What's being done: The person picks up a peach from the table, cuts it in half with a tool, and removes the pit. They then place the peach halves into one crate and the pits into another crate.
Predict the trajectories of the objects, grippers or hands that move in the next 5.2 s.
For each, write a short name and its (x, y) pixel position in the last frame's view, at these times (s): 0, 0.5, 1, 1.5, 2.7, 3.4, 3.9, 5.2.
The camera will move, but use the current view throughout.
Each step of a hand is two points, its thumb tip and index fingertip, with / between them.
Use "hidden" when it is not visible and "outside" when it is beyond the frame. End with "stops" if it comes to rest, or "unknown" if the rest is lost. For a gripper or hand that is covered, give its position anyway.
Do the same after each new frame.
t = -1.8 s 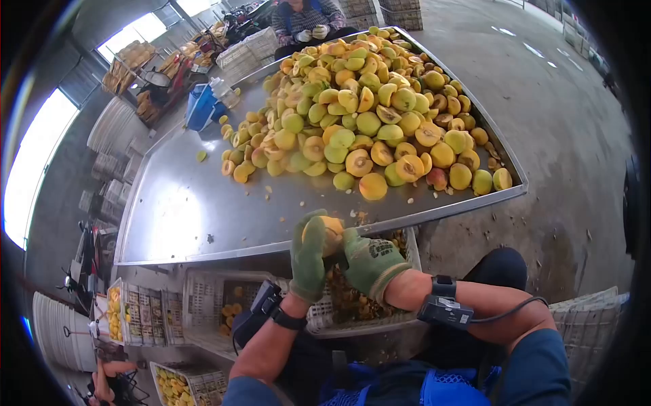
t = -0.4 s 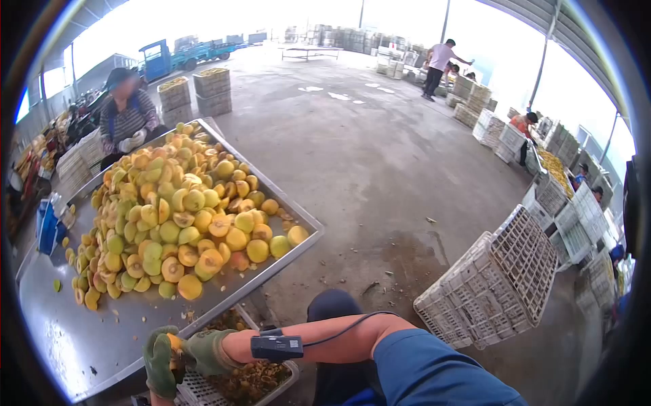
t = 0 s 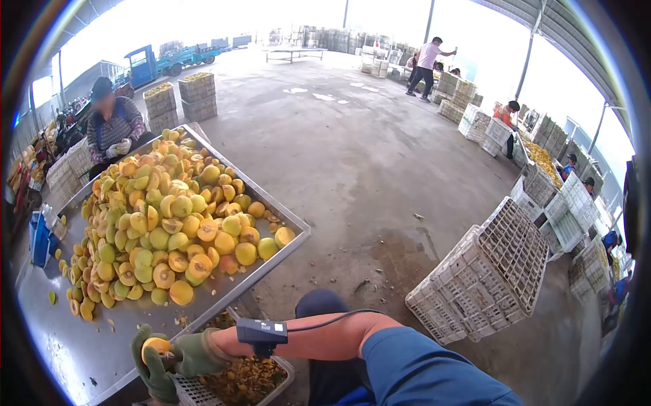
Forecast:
metal pitting knife: (171, 355) (173, 360) (170, 366) (176, 371) (175, 377) hidden hidden (216, 370)
yellow peach half: (157, 350) (165, 352) (158, 357) (161, 360) (166, 360) (175, 380) (171, 388) hidden
left hand: (147, 347)/(141, 327) (149, 342)/(151, 327) (144, 355)/(146, 334) (147, 363)/(144, 333) (145, 363)/(151, 337) (181, 379)/(159, 364) (163, 397)/(165, 386) (119, 393)/(116, 393)
right hand: (178, 369)/(177, 369) (189, 380)/(197, 380) (190, 386)/(195, 388) (193, 391)/(203, 391) (185, 398)/(178, 396) (207, 390)/(207, 380) (211, 388)/(216, 376) (222, 384)/(225, 368)

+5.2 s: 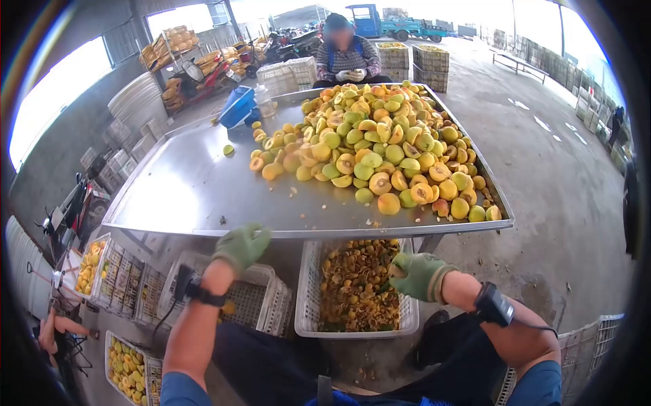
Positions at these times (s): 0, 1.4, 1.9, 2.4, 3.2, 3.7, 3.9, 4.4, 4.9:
metal pitting knife: (395, 270) (379, 205) (373, 206) (372, 210) (372, 217) (380, 209) (377, 225) (365, 227) (382, 249)
yellow peach half: hidden (366, 193) (368, 198) (366, 202) (366, 205) (371, 207) (354, 214) (354, 220) (310, 237)
left hand: (269, 233)/(260, 234) (371, 196)/(373, 186) (358, 187)/(371, 188) (357, 191)/(369, 194) (353, 196)/(366, 193) (369, 206)/(370, 193) (338, 197)/(355, 195) (338, 203)/(355, 205) (314, 236)/(319, 223)
right hand: (391, 283)/(400, 275) (374, 211)/(383, 210) (372, 214)/(375, 207) (371, 221)/(379, 213) (368, 223)/(371, 228) (381, 211)/(390, 233) (388, 237)/(398, 255) (362, 232)/(365, 232) (382, 259)/(388, 256)

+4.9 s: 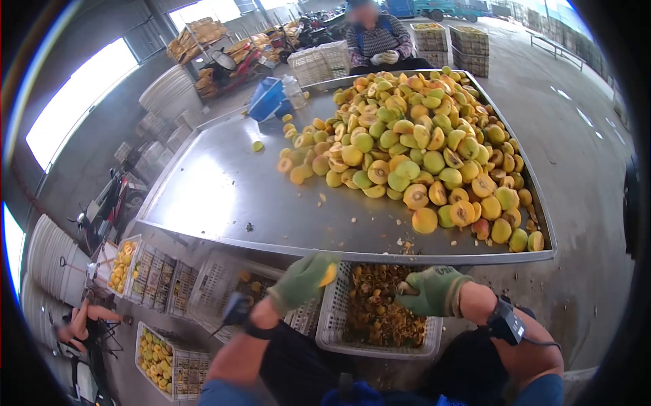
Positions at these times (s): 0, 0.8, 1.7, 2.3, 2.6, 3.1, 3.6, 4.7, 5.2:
metal pitting knife: (406, 288) (396, 272) (393, 247) (383, 255) (382, 260) (381, 265) (375, 260) (372, 295) (384, 324)
orange-yellow peach half: (299, 175) (298, 175) (385, 240) (381, 247) (381, 248) (380, 250) (370, 248) (370, 279) (282, 288)
left hand: (330, 274)/(338, 257) (293, 168)/(302, 171) (372, 218)/(395, 225) (380, 250)/(385, 240) (379, 245)/(384, 235) (369, 236)/(379, 233) (351, 239)/(373, 228) (359, 256)/(384, 261) (295, 279)/(300, 276)
right hand: (403, 302)/(412, 295) (397, 287)/(404, 279) (397, 255)/(408, 251) (385, 267)/(395, 260) (384, 274)/(390, 265) (373, 281)/(371, 284) (369, 280)/(368, 289) (375, 314)/(379, 328) (381, 341)/(393, 331)

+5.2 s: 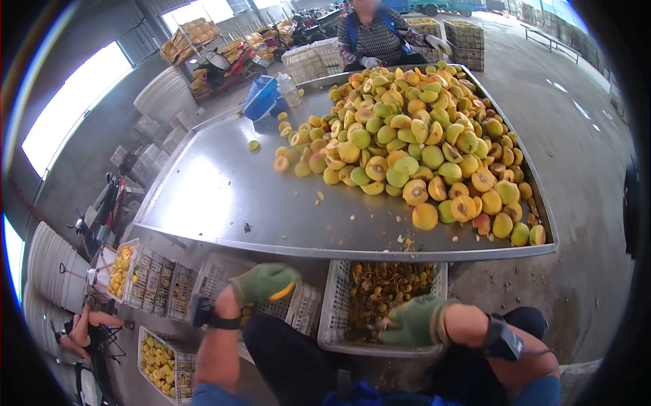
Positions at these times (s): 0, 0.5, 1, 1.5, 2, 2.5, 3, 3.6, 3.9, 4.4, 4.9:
metal pitting knife: (387, 324) (396, 314) (403, 293) (410, 223) (408, 232) (388, 253) (387, 261) (387, 264) (380, 269) (387, 269) (394, 270)
orange-yellow peach half: (282, 163) (288, 172) (293, 179) (385, 230) (379, 241) (378, 244) (383, 246) (382, 256) (376, 253) (385, 261) (385, 253)
left hand: (294, 280)/(299, 277) (293, 162)/(279, 153) (297, 186)/(286, 181) (384, 245)/(377, 215) (375, 224)/(391, 224) (363, 229)/(380, 224) (372, 234)/(382, 225) (376, 236)/(389, 234) (373, 240)/(380, 233) (384, 236)/(397, 238) (380, 249)/(390, 239)
right hand: (384, 341)/(396, 331) (396, 327)/(406, 319) (401, 306)/(412, 300) (394, 231)/(395, 232) (400, 237)/(405, 226) (392, 263)/(399, 254) (382, 278)/(389, 268) (387, 281)/(382, 271) (374, 285)/(370, 283) (385, 285)/(382, 280) (382, 289)/(378, 292)

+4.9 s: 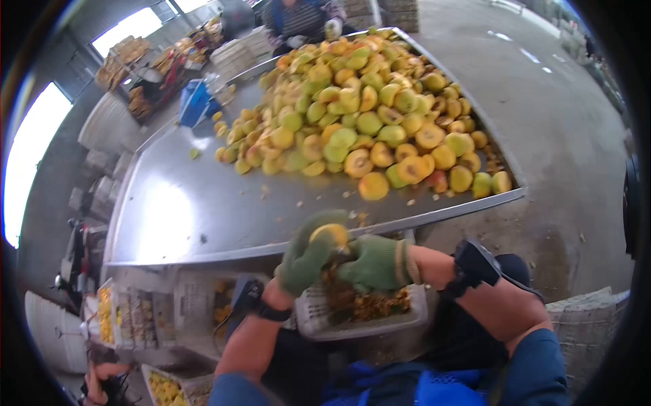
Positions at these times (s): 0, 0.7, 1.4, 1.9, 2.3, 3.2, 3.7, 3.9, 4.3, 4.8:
metal pitting knife: (345, 253) (340, 280) (379, 274) (382, 266) (382, 257) (349, 240) (343, 246) (343, 248) (336, 255) (334, 259)
orange-yellow peach half: (331, 238) (305, 247) (269, 275) hidden hidden hidden hidden hidden hidden hidden
greenish peach half: (296, 160) (296, 160) (296, 160) (297, 156) (299, 197) (332, 233) (333, 244) (336, 244) (333, 247) (332, 252)
left hand: (323, 235)/(334, 221) (286, 223)/(320, 220) (258, 255)/(280, 264) (314, 165)/(297, 141) (311, 203)/(299, 183) (340, 242)/(340, 215) (338, 245)/(343, 228) (329, 235)/(342, 229) (322, 236)/(337, 234) (325, 242)/(335, 240)
right hand: (336, 276)/(335, 279) (345, 303)/(358, 305) (378, 288)/(391, 277) (383, 276)/(392, 268) (386, 266)/(393, 261) (345, 252)/(359, 243) (344, 259)/(356, 249) (343, 262)/(356, 250) (338, 269)/(348, 254) (336, 276)/(343, 258)

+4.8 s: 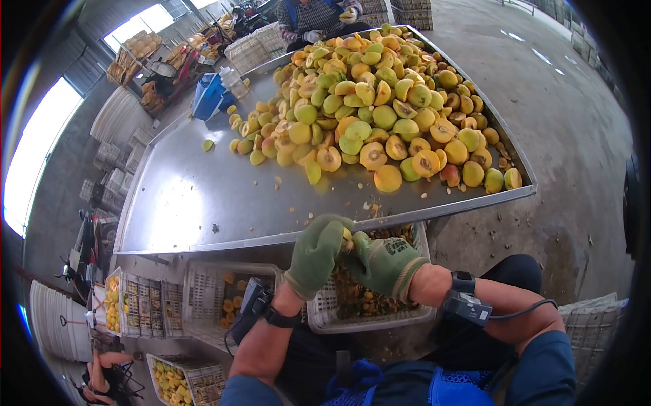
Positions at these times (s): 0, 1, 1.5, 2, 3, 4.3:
metal pitting knife: (348, 247) (339, 240) (342, 244) (355, 233) (349, 243) (349, 256)
greenish peach half: (345, 241) (335, 232) (332, 239) (319, 226) (348, 224) (351, 243)
left hand: (339, 229)/(349, 227) (316, 215)/(334, 212) (332, 222)/(344, 230) (317, 214)/(330, 206) (327, 213)/(336, 206) (334, 233)/(346, 221)
right hand: (349, 264)/(356, 246) (339, 259)/(343, 241) (346, 253)/(352, 239) (347, 244)/(360, 236) (346, 255)/(352, 246) (352, 272)/(355, 269)

